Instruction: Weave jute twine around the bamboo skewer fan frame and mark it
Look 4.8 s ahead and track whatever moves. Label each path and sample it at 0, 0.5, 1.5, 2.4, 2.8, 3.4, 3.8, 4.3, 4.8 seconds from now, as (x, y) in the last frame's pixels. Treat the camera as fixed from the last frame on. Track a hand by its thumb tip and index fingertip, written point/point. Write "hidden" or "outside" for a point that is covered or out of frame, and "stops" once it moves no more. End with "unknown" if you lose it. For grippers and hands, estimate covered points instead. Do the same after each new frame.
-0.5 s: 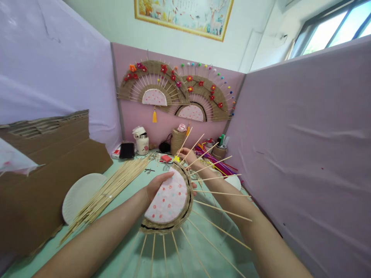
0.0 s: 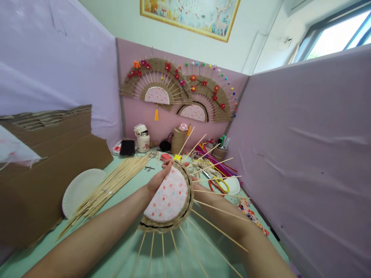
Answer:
semicircular bamboo skewer fan frame: (173, 200) (176, 203) (179, 210) (181, 211) (180, 211) (178, 213) (177, 207) (173, 193) (174, 194)
loose jute twine: (197, 163) (198, 163) hidden (198, 162) (200, 168) (200, 169) (195, 169) (195, 178) (197, 179)
left hand: (174, 164)/(187, 165) (178, 166)/(188, 168) (181, 170)/(192, 175) (185, 173)/(192, 176) (185, 172)/(188, 171) (184, 181)/(185, 171) (185, 174)/(183, 164) (174, 162)/(172, 153) (175, 164)/(172, 154)

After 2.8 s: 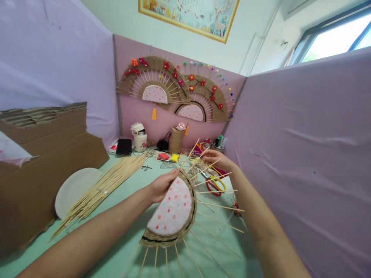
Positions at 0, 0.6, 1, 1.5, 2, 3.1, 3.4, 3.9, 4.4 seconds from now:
semicircular bamboo skewer fan frame: (176, 210) (174, 212) (174, 206) (170, 192) (171, 193) (170, 187) (168, 189) (165, 190) (168, 193)
loose jute twine: (197, 168) (197, 168) (192, 168) (192, 177) (194, 178) (193, 175) (192, 172) (195, 166) (199, 169)
left hand: (182, 171)/(185, 170) (181, 180)/(182, 170) (182, 173)/(180, 164) (171, 161)/(169, 152) (172, 163)/(170, 154) (175, 151)/(176, 151) (173, 152)/(177, 150) (170, 152)/(174, 152) (174, 156)/(178, 156)
right hand: (204, 159)/(202, 156) (197, 196)/(194, 199) (189, 173)/(183, 168) (175, 155)/(174, 152) (178, 159)/(177, 156) (180, 157)/(179, 155) (185, 157)/(183, 157) (209, 151)/(207, 147) (221, 144)/(216, 139)

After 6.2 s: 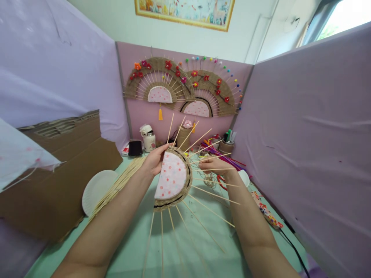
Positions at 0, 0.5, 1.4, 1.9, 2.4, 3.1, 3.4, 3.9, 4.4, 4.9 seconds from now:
semicircular bamboo skewer fan frame: (176, 178) (174, 183) (173, 177) (157, 167) (148, 163) (169, 180) (172, 182) (168, 180) (169, 185) (158, 165)
loose jute twine: (207, 174) (208, 178) (206, 174) (206, 168) (208, 164) (199, 169) (203, 164) (203, 164) (210, 164) (205, 172)
left hand: (170, 145)/(175, 144) (173, 151)/(180, 151) (167, 148)/(174, 147) (151, 140)/(156, 138) (141, 138)/(145, 136) (166, 146)/(172, 146) (169, 148)/(177, 149) (167, 148)/(174, 148) (170, 151)/(177, 152) (149, 138)/(155, 136)
right hand: (198, 166)/(205, 170) (194, 173)/(202, 175) (200, 163)/(196, 162) (206, 158)/(204, 155) (219, 147)/(220, 147) (195, 153)/(192, 151) (180, 160)/(177, 159) (216, 150)/(212, 146) (233, 139)/(228, 141) (194, 166)/(193, 168)

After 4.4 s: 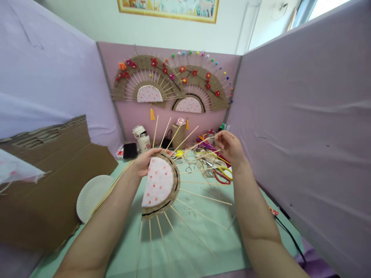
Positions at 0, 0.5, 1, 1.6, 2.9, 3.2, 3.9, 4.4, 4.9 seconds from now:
semicircular bamboo skewer fan frame: (162, 185) (151, 166) (158, 165) (173, 167) (177, 166) (172, 166) (162, 165) (158, 165) (157, 164)
loose jute twine: (202, 161) (198, 169) (197, 172) (202, 168) (202, 174) (199, 174) (197, 165) (202, 162) (201, 163)
left hand: (162, 151)/(169, 151) (139, 140)/(145, 138) (143, 141)/(148, 138) (155, 147)/(158, 144) (170, 155)/(172, 148) (166, 154)/(169, 149) (156, 151)/(161, 146) (155, 152)/(159, 148) (154, 150)/(157, 147)
right hand: (222, 133)/(219, 136) (186, 163)/(186, 166) (184, 168)/(180, 170) (176, 158)/(175, 147) (183, 147)/(181, 148) (184, 149)/(182, 150) (200, 153)/(198, 150) (225, 132)/(219, 134) (225, 131)/(218, 134)

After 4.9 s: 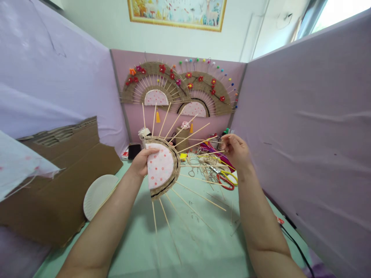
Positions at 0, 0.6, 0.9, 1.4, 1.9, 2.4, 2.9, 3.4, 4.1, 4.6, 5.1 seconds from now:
semicircular bamboo skewer fan frame: (162, 165) (159, 161) (157, 159) (155, 159) (152, 160) (153, 158) (159, 157) (167, 162) (172, 156) (163, 151) (161, 150)
loose jute twine: (206, 166) (203, 176) (202, 174) (203, 170) (205, 167) (204, 169) (197, 171) (194, 178) stops
left hand: (160, 152)/(163, 149) (152, 145)/(155, 141) (149, 144)/(152, 139) (148, 144)/(153, 138) (148, 145)/(151, 141) (147, 144)/(149, 139) (150, 144)/(151, 139) (159, 148)/(161, 143) (172, 152)/(175, 148) (163, 150)/(166, 142) (161, 151)/(166, 142)
right hand: (230, 136)/(223, 139) (189, 170)/(185, 172) (192, 164)/(187, 164) (201, 160)/(198, 158) (213, 145)/(210, 143) (208, 146)/(206, 145) (182, 180)/(177, 180) (177, 165)/(175, 151) (183, 158)/(182, 147) (185, 156)/(182, 152) (185, 158)/(183, 155)

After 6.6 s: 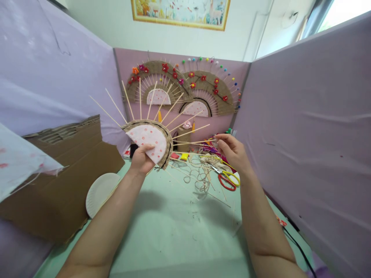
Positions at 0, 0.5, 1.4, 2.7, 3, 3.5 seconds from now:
semicircular bamboo skewer fan frame: (151, 142) (148, 141) (162, 144) (170, 147) (168, 150) (161, 154)
loose jute twine: (201, 174) (197, 175) (195, 181) (198, 182) (199, 182) (204, 172)
left hand: (155, 147)/(153, 132) (151, 144)/(148, 130) (169, 146)/(167, 136) (185, 154)/(188, 143) (182, 158)/(186, 148) (175, 165)/(179, 156)
right hand: (220, 141)/(217, 139) (206, 149)/(200, 150) (187, 174)/(184, 157) (199, 170)/(195, 166) (198, 171)/(195, 169) (213, 167)/(213, 168)

